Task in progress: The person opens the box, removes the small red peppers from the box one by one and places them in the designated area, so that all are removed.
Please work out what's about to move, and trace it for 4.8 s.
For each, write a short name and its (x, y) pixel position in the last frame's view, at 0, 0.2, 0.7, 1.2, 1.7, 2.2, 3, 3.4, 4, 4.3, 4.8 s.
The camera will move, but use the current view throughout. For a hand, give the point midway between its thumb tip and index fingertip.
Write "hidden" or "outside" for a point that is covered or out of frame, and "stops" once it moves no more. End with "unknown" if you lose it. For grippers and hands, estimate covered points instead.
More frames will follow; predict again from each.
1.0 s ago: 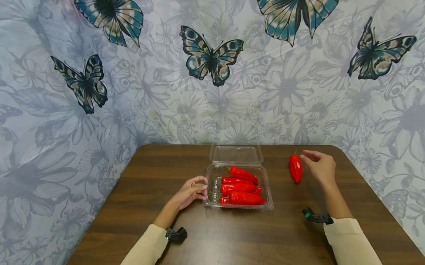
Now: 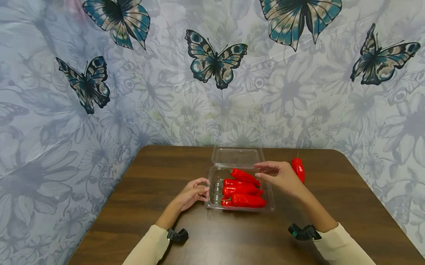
small red pepper: (241, 189) (241, 189) (241, 189) (239, 189) (240, 187) (243, 185) (249, 183) (254, 178) (266, 180) (270, 179) (277, 174)
left hand: (208, 188) (208, 189) (208, 188) (208, 187) (210, 187) (211, 186) (212, 190) (212, 190) (214, 196) stops
right hand: (256, 172) (248, 179) (238, 186) (234, 188) (234, 188) (236, 184) (244, 181) (248, 177) (261, 178) (266, 175) (273, 169)

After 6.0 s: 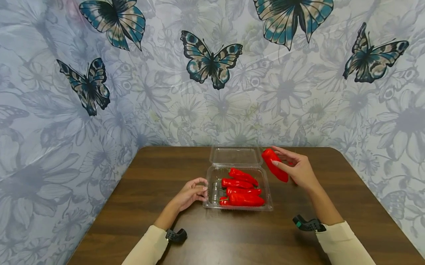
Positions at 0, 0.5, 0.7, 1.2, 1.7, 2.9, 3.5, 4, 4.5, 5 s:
small red pepper: (275, 165) (279, 164) (280, 163) (286, 161) (294, 159) (308, 160) (311, 164) (312, 169) (312, 172) (312, 173)
right hand: (275, 155) (280, 155) (282, 153) (289, 151) (299, 149) (313, 149) (318, 153) (319, 158) (317, 162) (315, 163)

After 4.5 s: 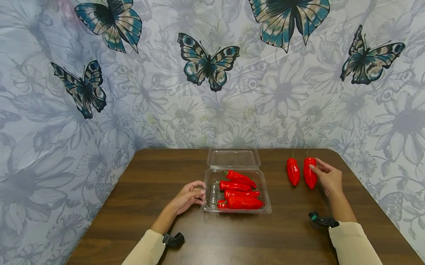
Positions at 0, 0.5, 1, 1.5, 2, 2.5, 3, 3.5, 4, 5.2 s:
right hand: (315, 163) (313, 165) (312, 166) (312, 167) (313, 167) (313, 168) (319, 160) (313, 153) (291, 156) (254, 182)

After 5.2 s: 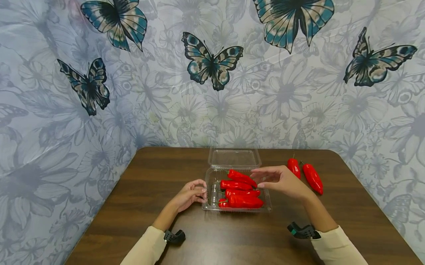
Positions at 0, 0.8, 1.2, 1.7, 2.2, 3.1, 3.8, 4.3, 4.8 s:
small red pepper: (246, 201) (246, 201) (246, 201) (245, 200) (246, 200) (249, 193) (259, 182) (265, 182) (277, 176)
right hand: (257, 180) (243, 193) (240, 198) (238, 199) (237, 200) (243, 188) (257, 173) (263, 169) (278, 163)

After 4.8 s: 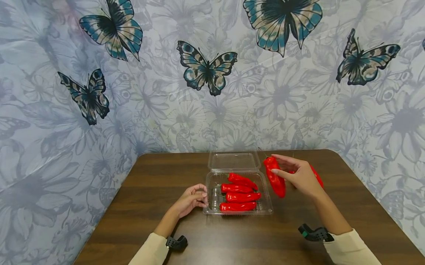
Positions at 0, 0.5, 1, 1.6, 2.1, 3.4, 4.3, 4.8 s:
small red pepper: (275, 177) (288, 170) (297, 166) (305, 164) (314, 163) (326, 167) (330, 175) (329, 179)
right hand: (275, 164) (289, 158) (300, 153) (309, 151) (318, 151) (331, 155) (333, 164) (331, 168)

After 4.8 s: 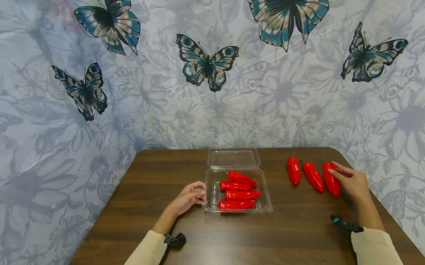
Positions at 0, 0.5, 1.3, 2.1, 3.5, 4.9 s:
right hand: (333, 167) (334, 168) (332, 171) (334, 167) (305, 154) (265, 169)

